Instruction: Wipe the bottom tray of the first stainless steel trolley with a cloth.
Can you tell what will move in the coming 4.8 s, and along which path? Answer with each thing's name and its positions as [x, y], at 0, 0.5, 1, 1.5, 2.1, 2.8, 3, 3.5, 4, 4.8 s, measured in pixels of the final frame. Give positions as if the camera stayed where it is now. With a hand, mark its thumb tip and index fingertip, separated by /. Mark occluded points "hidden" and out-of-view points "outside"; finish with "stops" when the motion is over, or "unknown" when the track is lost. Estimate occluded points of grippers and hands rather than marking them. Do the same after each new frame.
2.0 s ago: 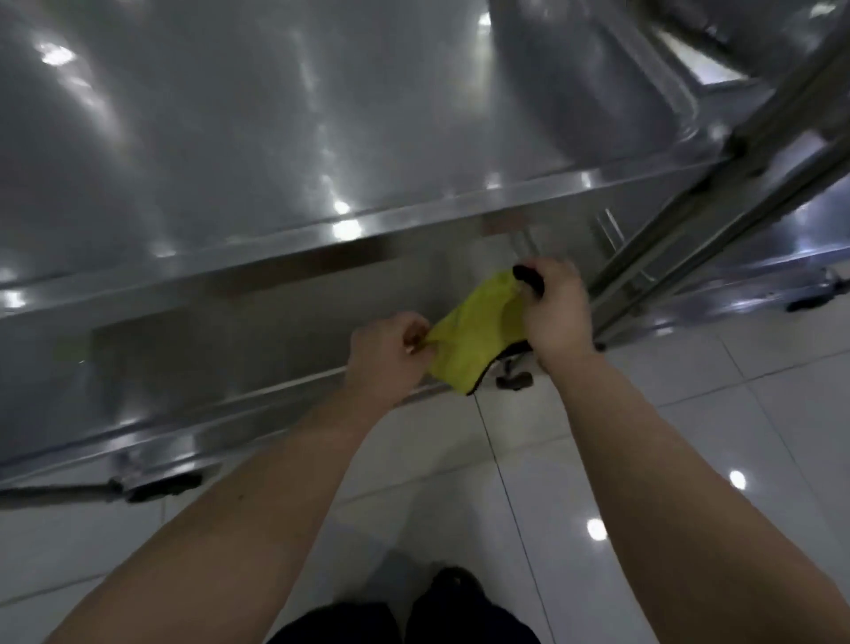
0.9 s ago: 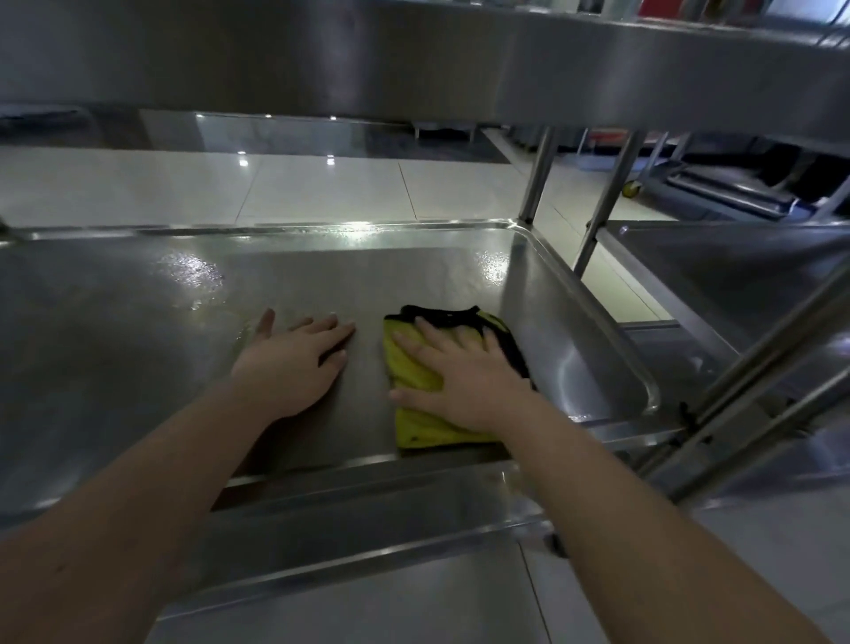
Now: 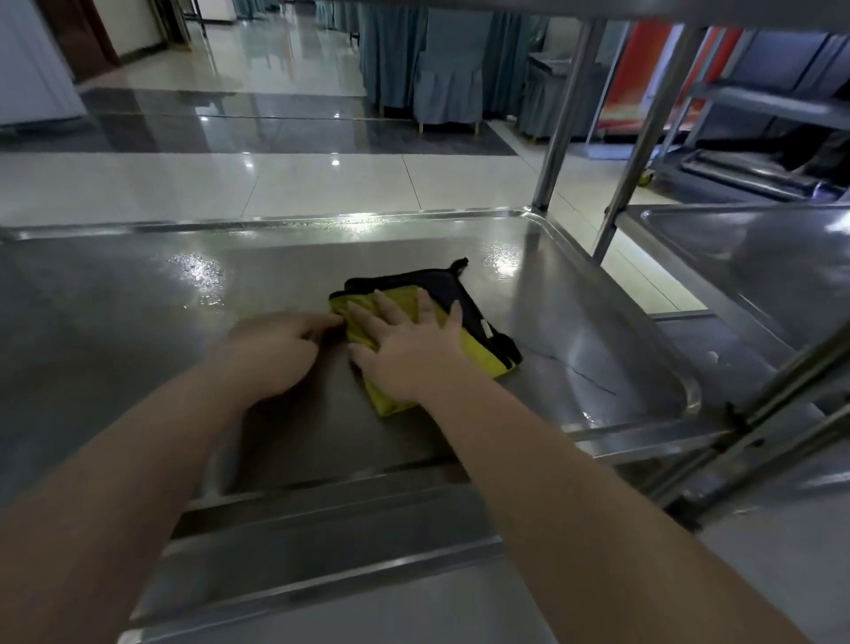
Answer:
yellow and black cloth: [422, 337] [539, 302] [387, 293] [552, 288] [365, 312] [330, 311] [348, 314] [212, 344] [345, 352] [385, 413]
left hand: [310, 336]/[342, 311] [327, 303]/[327, 275] [323, 300]/[321, 272] [331, 299]/[341, 276] [404, 300]/[394, 266] [381, 310]/[370, 276] [392, 316]/[379, 280] [277, 338]/[263, 302] [408, 356]/[394, 314] [466, 429]/[441, 362]
right hand: [350, 339]/[351, 298] [493, 290]/[491, 260] [332, 291]/[328, 262] [498, 271]/[501, 249] [427, 293]/[420, 273] [407, 307]/[408, 277] [417, 304]/[415, 276] [411, 313]/[411, 283] [431, 365]/[429, 326] [448, 360]/[441, 328]

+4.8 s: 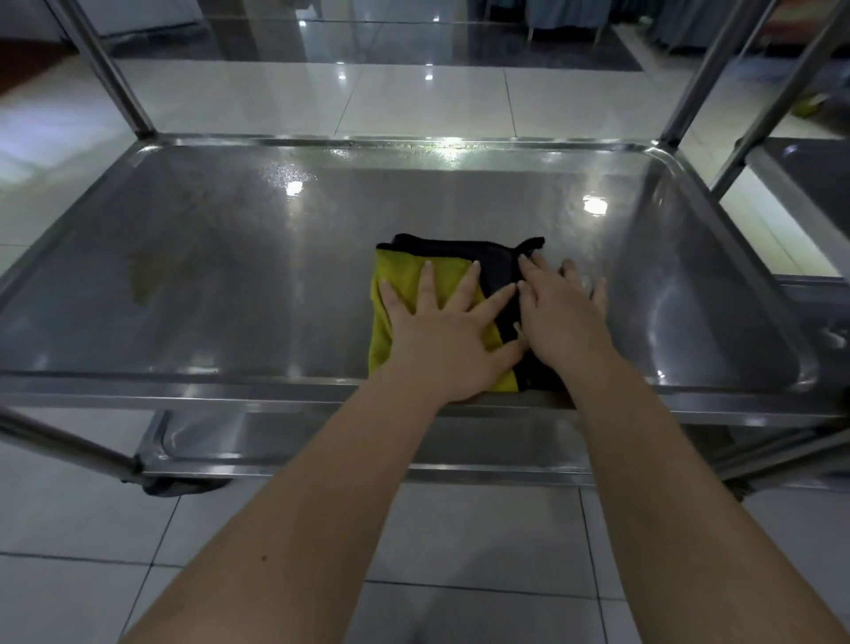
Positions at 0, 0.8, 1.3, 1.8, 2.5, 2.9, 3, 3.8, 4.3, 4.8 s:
yellow and black cloth: [458, 316] [430, 313] [243, 296] [213, 295] [246, 306] [64, 317] [67, 317] [245, 225] [165, 224] [171, 202]
left hand: [529, 340]/[516, 279] [489, 329]/[470, 268] [287, 308]/[272, 253] [271, 301]/[267, 250] [296, 315]/[293, 259] [125, 326]/[119, 273] [128, 325]/[124, 271] [293, 249]/[294, 201] [212, 229]/[201, 193] [231, 203]/[219, 173]
right hand: [523, 280]/[520, 250] [505, 295]/[508, 257] [491, 290]/[500, 268] [316, 282]/[324, 252] [326, 281]/[327, 245] [301, 275]/[313, 248] [249, 269]/[269, 244] [247, 243]/[269, 210] [300, 230]/[316, 203] [293, 231]/[308, 204]

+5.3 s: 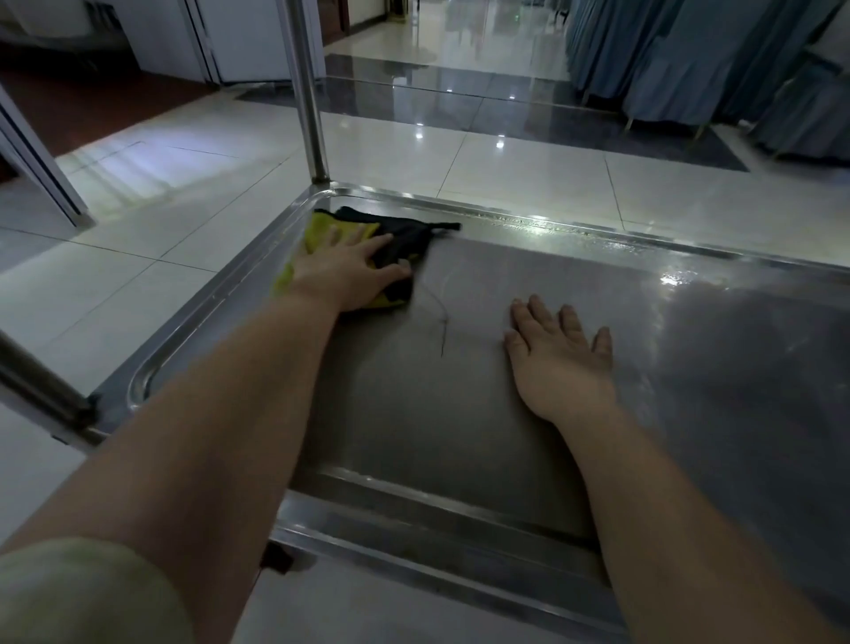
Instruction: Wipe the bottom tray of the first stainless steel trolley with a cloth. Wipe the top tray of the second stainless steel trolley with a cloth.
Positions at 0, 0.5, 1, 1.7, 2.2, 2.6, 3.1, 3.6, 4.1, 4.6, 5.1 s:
yellow and black cloth: [353, 259] [286, 268] [517, 356] [511, 380] [588, 527] hidden hidden hidden hidden outside outside
left hand: [409, 266]/[389, 232] [345, 272]/[326, 240] [583, 399]/[583, 340] [459, 383]/[412, 386] [465, 506]/[478, 451] unknown
right hand: [513, 327]/[519, 294] [508, 344]/[514, 307] [594, 297]/[597, 276] [504, 334]/[461, 326] [757, 605]/[698, 537] unknown

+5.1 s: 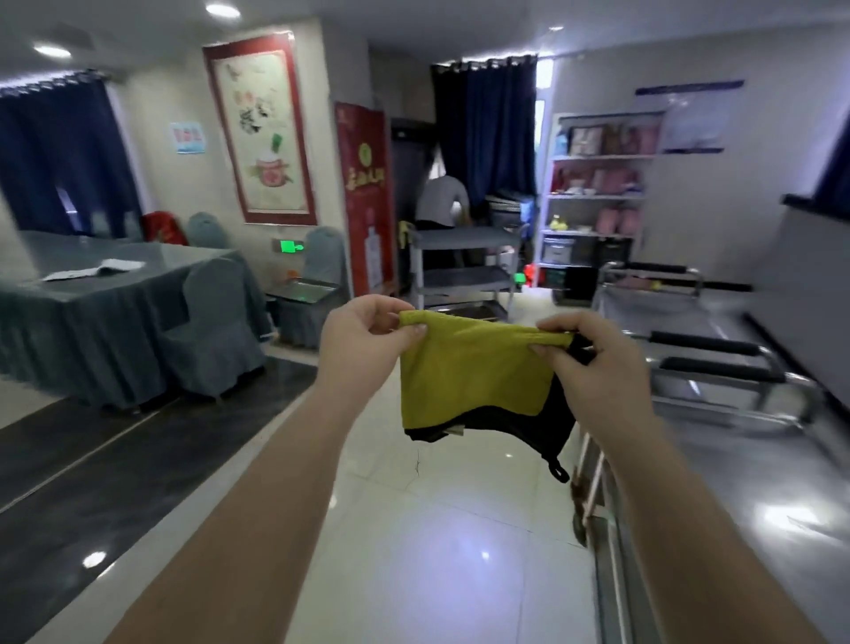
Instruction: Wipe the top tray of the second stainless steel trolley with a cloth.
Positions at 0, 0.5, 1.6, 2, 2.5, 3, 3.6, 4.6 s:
yellow and black cloth: [486, 378] [551, 420] [598, 606] outside outside outside outside outside
left hand: [425, 330]/[413, 314] [532, 376]/[530, 365] [588, 578]/[595, 570] outside [698, 636]/[726, 643] [697, 635]/[724, 642] [689, 629]/[720, 640] outside
right hand: [538, 343]/[536, 326] [604, 430]/[596, 410] [629, 643]/[639, 634] outside outside outside [668, 636]/[699, 643] outside

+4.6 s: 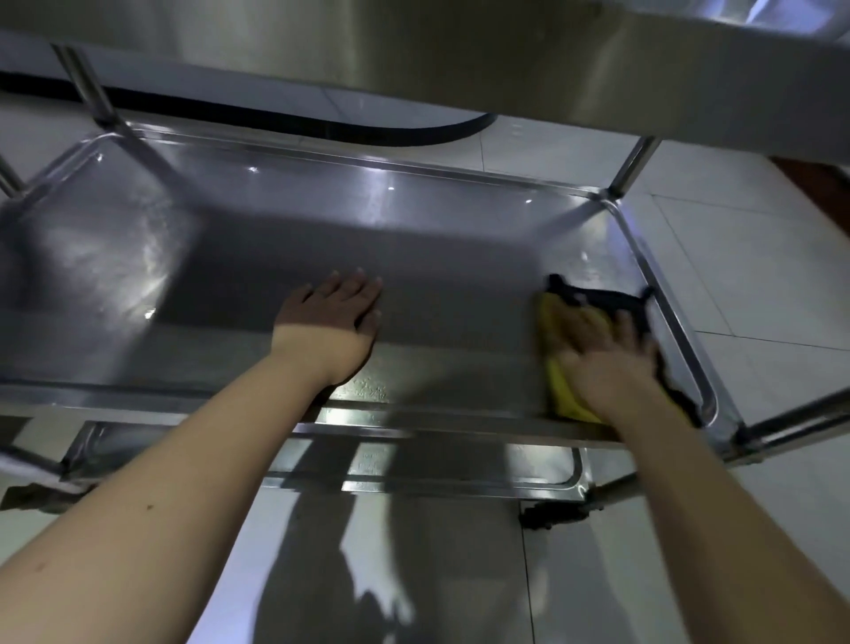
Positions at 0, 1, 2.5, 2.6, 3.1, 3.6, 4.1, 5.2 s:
yellow and black cloth: [608, 356] [371, 355] [100, 322] [47, 318] [220, 331] [26, 318] outside [131, 379]
left hand: [374, 308]/[378, 273] [403, 342]/[399, 297] [161, 326]/[140, 271] [124, 318]/[96, 267] [274, 342]/[264, 278] [94, 310]/[74, 260] [36, 276]/outside [150, 381]/[140, 321]
right hand: [554, 340]/[558, 297] [428, 316]/[440, 281] [317, 332]/[347, 287] [313, 332]/[342, 287] [329, 333]/[355, 288] [149, 323]/[178, 277] [149, 312]/[173, 270] [178, 309]/[198, 286]

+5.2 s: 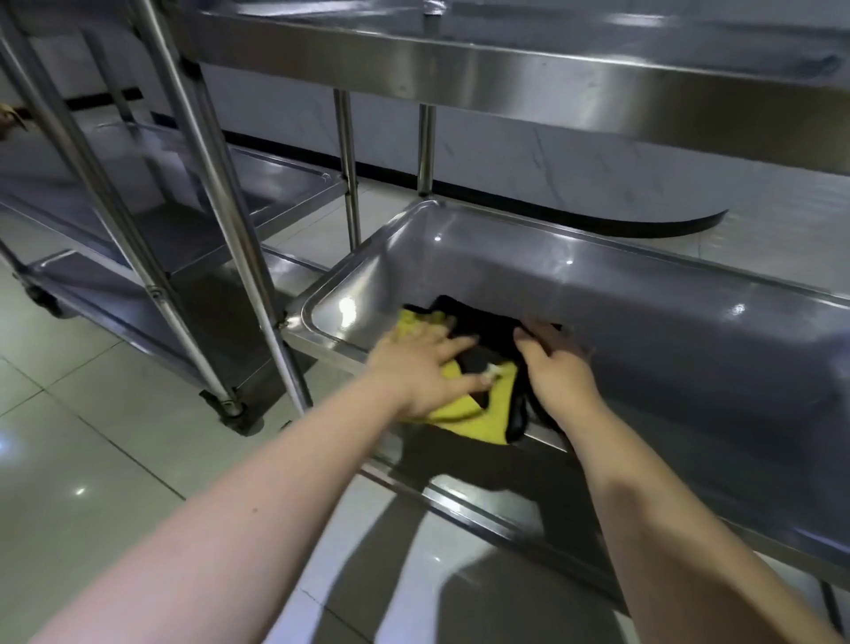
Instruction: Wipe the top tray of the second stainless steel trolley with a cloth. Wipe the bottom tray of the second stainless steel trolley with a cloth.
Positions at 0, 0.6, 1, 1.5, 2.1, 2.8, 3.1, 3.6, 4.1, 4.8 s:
yellow and black cloth: [462, 369] [443, 361] [431, 356] [442, 355] [416, 348] [536, 625] outside [726, 604] [760, 578] [675, 514]
left hand: [484, 374]/[472, 329] [463, 355]/[461, 325] [414, 390]/[403, 355] [410, 414]/[435, 351] [355, 364]/[368, 343] [485, 611]/[470, 590] [603, 630]/[590, 610] [645, 549]/[647, 511] [625, 534]/[627, 498] [618, 524]/[610, 486]
right hand: [514, 326]/[514, 314] [486, 353]/[479, 338] [418, 349]/[443, 348] [478, 347]/[496, 342] [466, 374]/[445, 347] [565, 618]/[581, 599] outside [678, 584]/[694, 556] [705, 554]/[717, 525] [635, 507]/[640, 478]

